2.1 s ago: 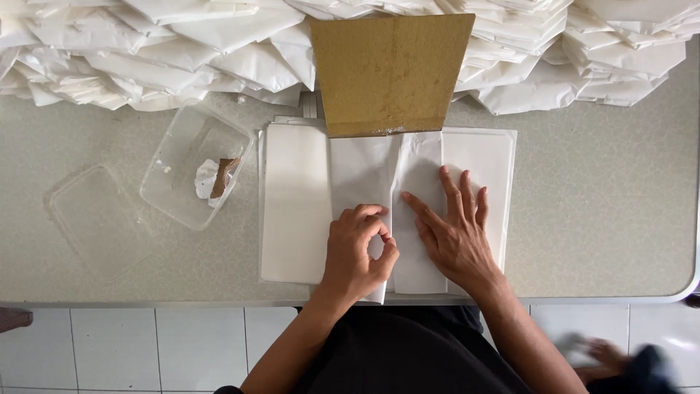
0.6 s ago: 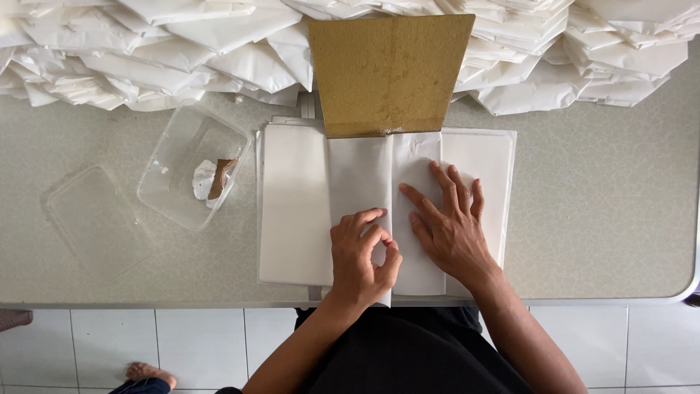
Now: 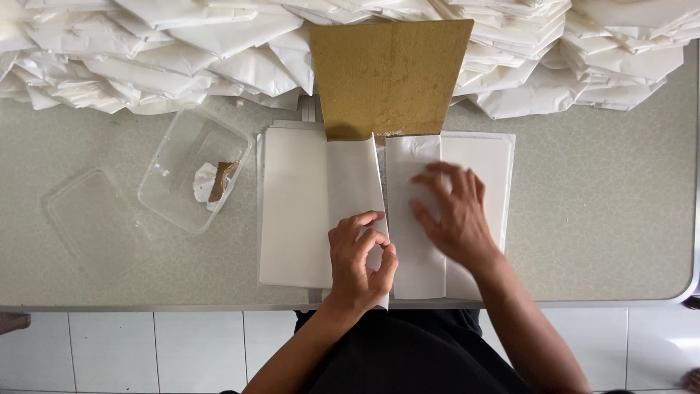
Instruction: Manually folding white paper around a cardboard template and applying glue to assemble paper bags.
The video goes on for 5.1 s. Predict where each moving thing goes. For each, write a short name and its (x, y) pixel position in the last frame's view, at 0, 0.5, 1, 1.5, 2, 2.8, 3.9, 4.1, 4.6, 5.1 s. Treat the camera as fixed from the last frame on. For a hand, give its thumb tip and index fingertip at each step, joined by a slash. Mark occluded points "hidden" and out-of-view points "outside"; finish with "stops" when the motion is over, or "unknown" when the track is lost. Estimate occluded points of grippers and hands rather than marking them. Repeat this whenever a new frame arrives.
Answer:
left hand: (390, 250)/(388, 253) (381, 250)/(377, 254) (370, 227)/(363, 223) (369, 217)/(359, 179) (371, 218)/(358, 178) (369, 216)/(360, 178) (348, 192)/(339, 152) (357, 169)/(349, 133) (361, 178)/(358, 148) (361, 178)/(360, 148)
right hand: (412, 205)/(413, 182) (419, 122)/(422, 115) (418, 124)/(422, 120) (418, 122)/(422, 120) (419, 124)/(435, 133) (382, 178)/(391, 189) (393, 182)/(400, 190) (394, 181)/(400, 190) (398, 182)/(404, 191) (399, 181)/(405, 192)

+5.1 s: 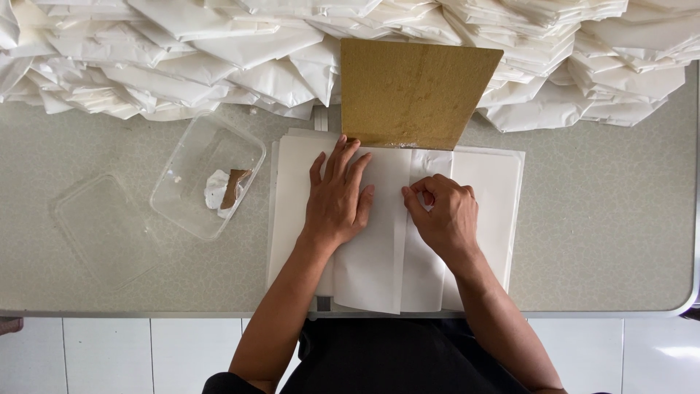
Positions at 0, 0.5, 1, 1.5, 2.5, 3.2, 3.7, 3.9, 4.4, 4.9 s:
left hand: (371, 187)/(370, 157) (374, 189)/(370, 157) (377, 188)/(371, 155) (391, 201)/(392, 169) (401, 280)/(409, 246) (396, 237)/(396, 203) (391, 227)/(390, 191) (385, 245)/(378, 206) (369, 212)/(351, 176) (365, 189)/(352, 153)
right hand: (408, 190)/(414, 201) (412, 182)/(418, 187) (424, 204)/(429, 170) (421, 204)/(422, 171) (430, 183)/(437, 160) (429, 185)/(437, 162) (429, 182)/(437, 161) (430, 181)/(438, 162) (437, 148)/(453, 157) (440, 147)/(452, 159)

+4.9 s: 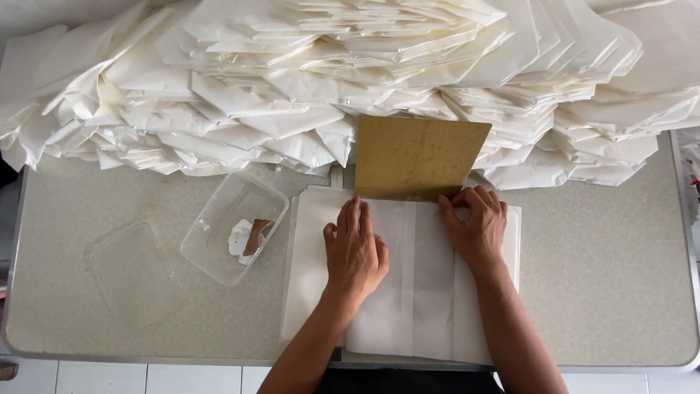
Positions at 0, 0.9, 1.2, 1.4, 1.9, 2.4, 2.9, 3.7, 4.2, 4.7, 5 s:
gold cardboard template: (415, 159) (418, 159) (416, 160) (414, 171) (426, 181) (414, 149) (358, 321) (405, 337) (399, 316) stops
folded white paper sheet: (401, 276) (404, 278) (403, 275) (402, 278) (412, 290) (417, 287) (571, 217) (408, 190) stops
left hand: (376, 238)/(365, 205) (365, 241)/(359, 222) (368, 219)/(357, 202) (360, 216)/(351, 197) (345, 221)/(340, 214) (345, 234)/(321, 235) (354, 268)/(368, 247) (352, 210)/(342, 227) (348, 203)/(347, 217) (356, 195)/(352, 196) (351, 204)/(345, 204)
right hand: (444, 200)/(455, 211) (441, 198)/(458, 209) (455, 198)/(474, 175) (464, 197)/(464, 188) (484, 196)/(489, 188) (488, 195)/(481, 173) (376, 239)/(373, 229) (327, 298)/(338, 302) (436, 202)/(446, 191) (452, 190)/(460, 168) (453, 188)/(469, 159)

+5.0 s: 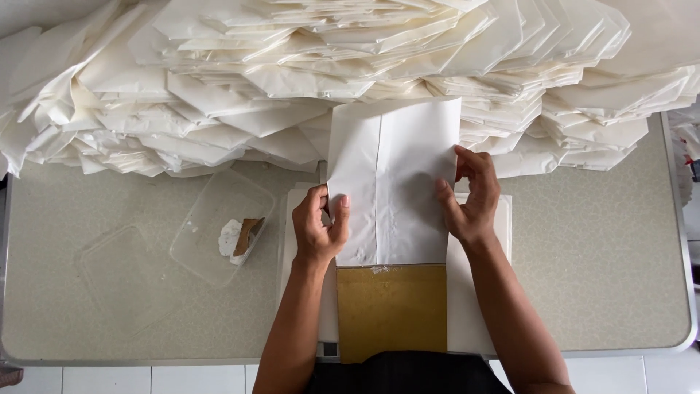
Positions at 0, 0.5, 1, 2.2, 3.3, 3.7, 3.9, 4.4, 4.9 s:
gold cardboard template: (392, 309) (392, 314) (393, 313) (394, 317) (398, 337) (393, 341) (394, 338) stops
folded white paper sheet: (392, 186) (390, 191) (389, 197) (396, 197) (398, 211) (388, 218) stops
left hand: (340, 200)/(334, 200) (339, 207)/(334, 206) (339, 206)/(334, 204) (365, 192)/(357, 187) (368, 189)/(367, 183) (356, 202)/(335, 210) (362, 199)/(346, 187) (357, 200)/(336, 167) (358, 199)/(336, 168)
right hand: (442, 180)/(457, 150) (438, 173)/(448, 152) (441, 174)/(445, 172) (417, 159)/(475, 101) (384, 149)/(395, 137) (448, 158)/(437, 140) (458, 173)/(441, 159) (456, 169)/(439, 164) (451, 169)/(439, 161)

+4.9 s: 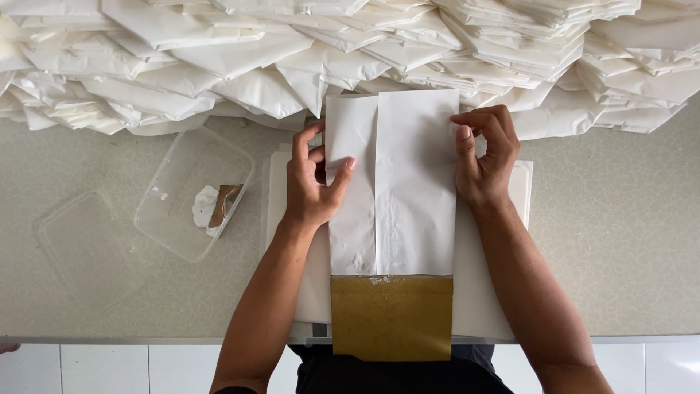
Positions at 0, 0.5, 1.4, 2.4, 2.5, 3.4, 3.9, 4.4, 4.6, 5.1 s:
folded white paper sheet: (392, 185) (393, 192) (399, 189) (406, 193) (411, 188) (402, 201) (404, 202) (407, 202) (408, 200) (412, 186)
small brown glue spreader: (223, 204) (223, 204) (223, 204) (227, 179) (263, 168) (390, 144) (391, 138) (385, 126) (380, 117) (234, 173)
left hand: (353, 163)/(327, 124) (357, 167)/(325, 124) (370, 161)/(366, 162) (394, 165)/(403, 144) (393, 169)/(400, 158) (400, 187)/(391, 188) (400, 189)/(388, 189) (402, 192)/(390, 190) (402, 193)/(393, 188) (405, 183)/(395, 154)
right hand: (468, 125)/(453, 117) (444, 124)/(452, 103) (253, 191)/(239, 180) (243, 170)/(225, 165) (273, 168)/(260, 155) (397, 150)/(388, 158) (397, 142)/(389, 148) (390, 125)/(381, 129) (391, 121)/(381, 119) (254, 162)/(215, 174)

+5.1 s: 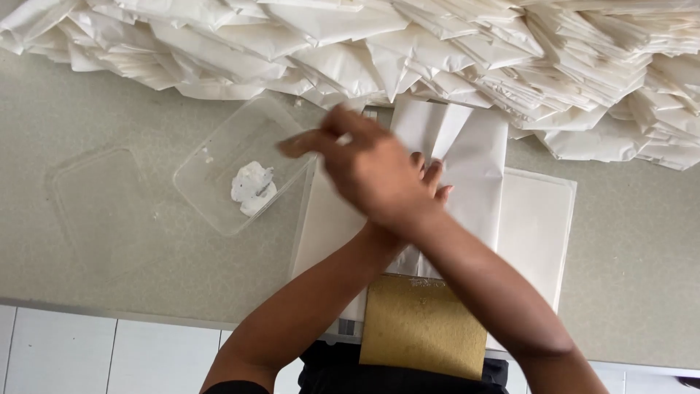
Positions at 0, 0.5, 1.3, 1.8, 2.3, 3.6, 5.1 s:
folded white paper sheet: (451, 193) (447, 198) (444, 199) (442, 204) (445, 200) (441, 198) (436, 197)
small brown glue spreader: (293, 147) (282, 180) stops
left hand: (444, 189)/(437, 159) (437, 180)/(436, 145) (435, 170)/(436, 140) (437, 157)/(430, 125) (445, 165)/(433, 132) (415, 174)/(409, 143) (411, 158)/(410, 166)
right hand: (325, 136)/(287, 140) (321, 205)/(324, 215) (456, 150)/(448, 142) (459, 168)/(455, 131) (468, 170)/(479, 138) (474, 164)/(487, 150) (482, 169)/(473, 164)

